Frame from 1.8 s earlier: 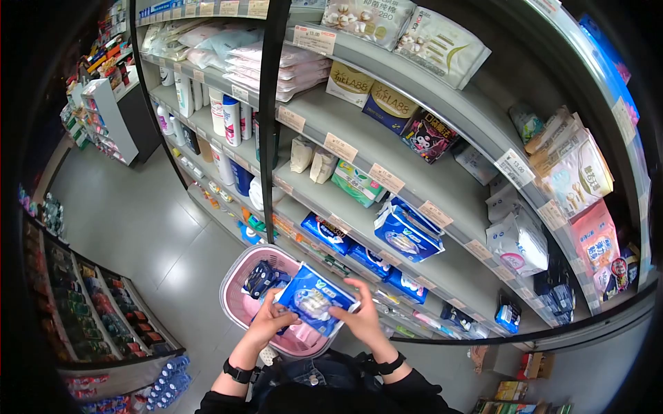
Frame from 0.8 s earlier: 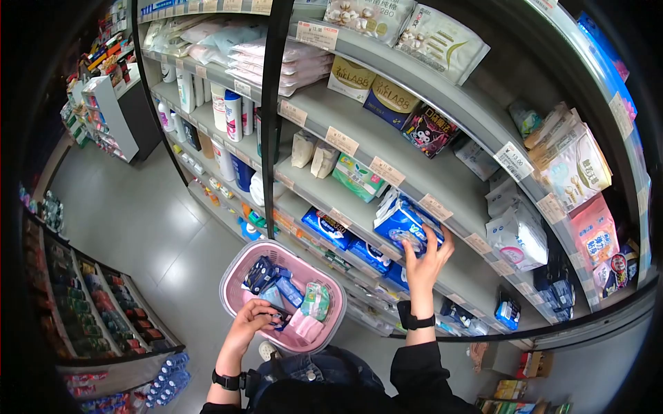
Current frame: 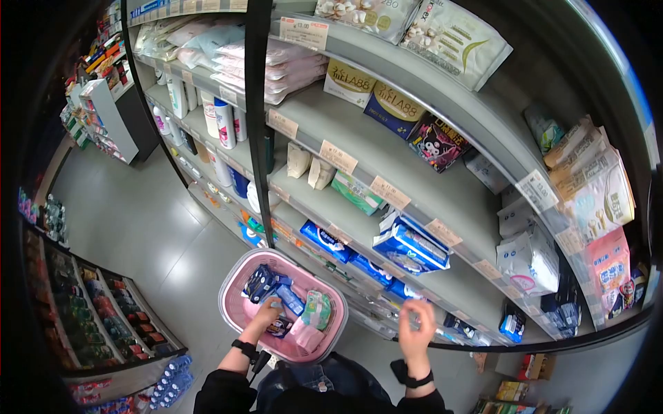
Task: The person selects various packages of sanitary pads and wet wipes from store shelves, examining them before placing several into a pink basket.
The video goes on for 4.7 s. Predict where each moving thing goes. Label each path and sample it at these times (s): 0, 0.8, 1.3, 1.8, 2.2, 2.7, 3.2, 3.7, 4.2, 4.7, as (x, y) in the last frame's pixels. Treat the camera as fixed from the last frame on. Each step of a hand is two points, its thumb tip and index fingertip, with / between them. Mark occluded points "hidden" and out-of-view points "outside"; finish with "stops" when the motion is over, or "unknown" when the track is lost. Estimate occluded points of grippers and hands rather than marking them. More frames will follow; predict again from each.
blue and white sanitary pad pack: (278, 284) (282, 280) (284, 285) (299, 316) (329, 315) (412, 260) (408, 256) (399, 247) (397, 247) (402, 253)
left hand: (281, 310)/(280, 302) (286, 289)/(270, 271) (276, 298)/(269, 287) (291, 337)/(283, 332) (291, 349)/(286, 333) (270, 345)/(269, 335) (268, 344)/(267, 335) (267, 342)/(267, 334) (263, 345)/(263, 337) (252, 351)/(251, 344)
right hand: (405, 310)/(408, 307) (395, 332)/(396, 328) (362, 328)/(361, 319) (325, 344)/(333, 307) (340, 335)/(357, 306) (418, 278)/(433, 263) (416, 275)/(428, 256) (404, 251)/(412, 232) (396, 260)/(422, 230) (396, 249)/(419, 204)

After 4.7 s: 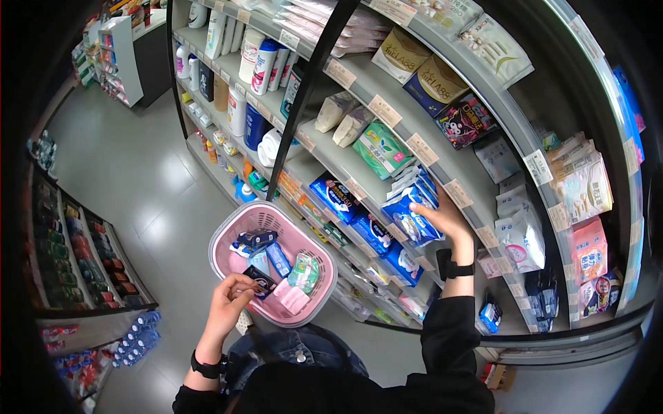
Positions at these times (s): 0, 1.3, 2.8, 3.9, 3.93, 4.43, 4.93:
blue and white sanitary pad pack: (256, 239) (256, 239) (262, 254) (412, 226) (412, 225) (410, 216) (411, 206)
left hand: (252, 293)/(253, 284) (245, 268)/(246, 261) (245, 273)/(244, 269) (262, 292)/(268, 281) (262, 292)/(268, 282) (262, 291)/(267, 282) (267, 292)/(273, 282)
right hand: (410, 209)/(432, 176) (422, 234)/(441, 209) (323, 302)/(324, 283) (429, 237)/(445, 235) (430, 237)/(444, 234) (405, 228)/(427, 218) (404, 218)/(426, 205)

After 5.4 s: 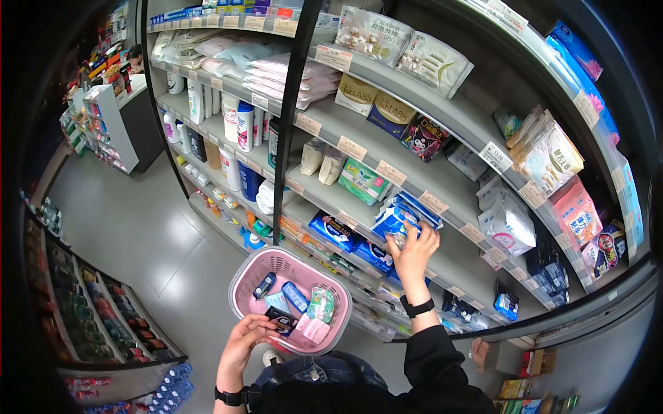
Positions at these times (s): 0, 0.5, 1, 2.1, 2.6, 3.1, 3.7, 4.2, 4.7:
blue and white sanitary pad pack: (397, 224) (395, 220) (396, 223) (407, 232) stops
small pink pack: (313, 328) (313, 328) (313, 328) hidden hidden (319, 381) (375, 395) (435, 361) (437, 352)
left hand: (263, 331)/(268, 320) (259, 334)/(263, 325) (257, 331)/(261, 324) (318, 342)/(325, 320) (330, 330)/(325, 305) (316, 399)/(312, 370) outside/(375, 381) (447, 380)/(441, 339) (451, 367)/(449, 331)
right hand: (390, 238)/(408, 223) (392, 233)/(403, 211) (393, 236)/(405, 214) (376, 312)/(373, 306) (377, 328)/(375, 318) (360, 411)/(361, 368) outside/(411, 382) (456, 379)/(468, 349) (462, 355)/(457, 332)

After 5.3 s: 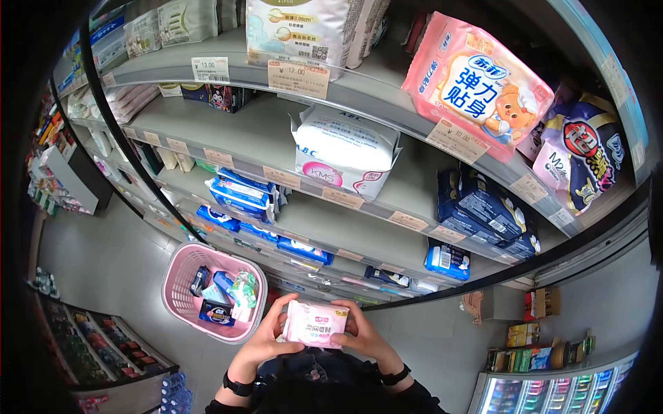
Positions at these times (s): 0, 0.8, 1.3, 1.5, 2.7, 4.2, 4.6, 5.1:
small pink pack: (315, 324) (403, 237) (410, 227) (409, 227) hidden (410, 225) stops
green sanitary pad pack: (243, 288) (243, 288) (243, 288) (243, 288) (244, 283) (300, 352) (213, 373) (162, 388)
left hand: (304, 351)/(297, 295) (272, 335)/(272, 307) (240, 323)/(237, 302) (216, 314)/(215, 297) (254, 295)/(238, 284) (295, 358)/(280, 326) (213, 381)/(205, 352) (161, 392)/(157, 367)
right hand: (332, 338)/(334, 303) (407, 252)/(428, 225) (415, 234)/(425, 222) (414, 236)/(424, 224) (385, 319)/(387, 311) (310, 359)/(307, 319) (221, 382)/(220, 342) (174, 404)/(168, 360)

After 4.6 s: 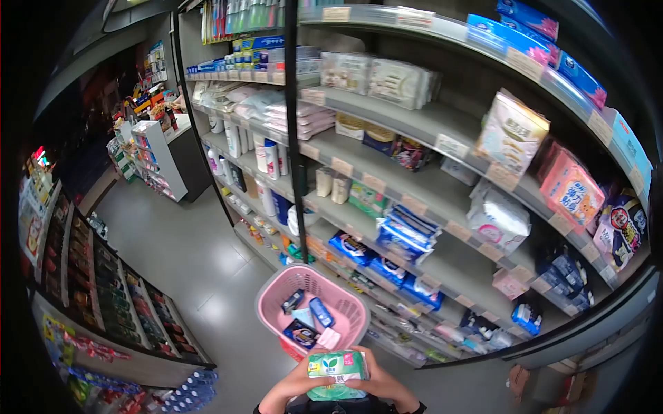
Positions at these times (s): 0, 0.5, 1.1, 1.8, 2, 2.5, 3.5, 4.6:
green sanitary pad pack: (338, 375) (262, 379) (306, 357) (234, 280) (222, 279) (226, 275) (343, 196) (351, 201)
left hand: (335, 381)/(330, 356) (259, 383)/(263, 359) (296, 370)/(303, 335) (231, 296)/(247, 275) (218, 295)/(238, 268) (214, 286)/(234, 254) (207, 272)/(216, 260) (217, 273)/(225, 265)
right hand: (347, 383)/(353, 349) (272, 396)/(284, 355) (310, 381)/(327, 341) (233, 305)/(265, 285) (218, 301)/(241, 278) (223, 296)/(240, 273) (336, 212)/(336, 190) (330, 280)/(333, 273)

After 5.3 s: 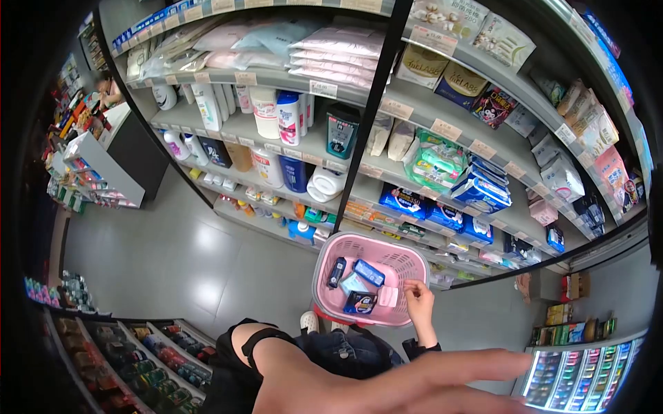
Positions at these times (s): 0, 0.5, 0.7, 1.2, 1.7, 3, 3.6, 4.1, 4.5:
black and blue overnight pad pack: (360, 302) (360, 302) (360, 302) (360, 302) (360, 302) (372, 274) (369, 277) (409, 216) (409, 203)
left hand: outside/(509, 348) outside/(470, 286) outside/(465, 301) outside/(471, 318) outside/(483, 286) (304, 295)/(301, 285) (349, 277)/(341, 260) (291, 304)/(291, 293) (269, 314)/(271, 305)
right hand: (409, 288)/(407, 282) (406, 296)/(405, 290) (405, 296)/(404, 290) (402, 293)/(401, 288) (397, 286)/(396, 281) (375, 266)/(372, 262) (407, 285)/(405, 261) (425, 233)/(430, 228) (424, 203)/(434, 205)

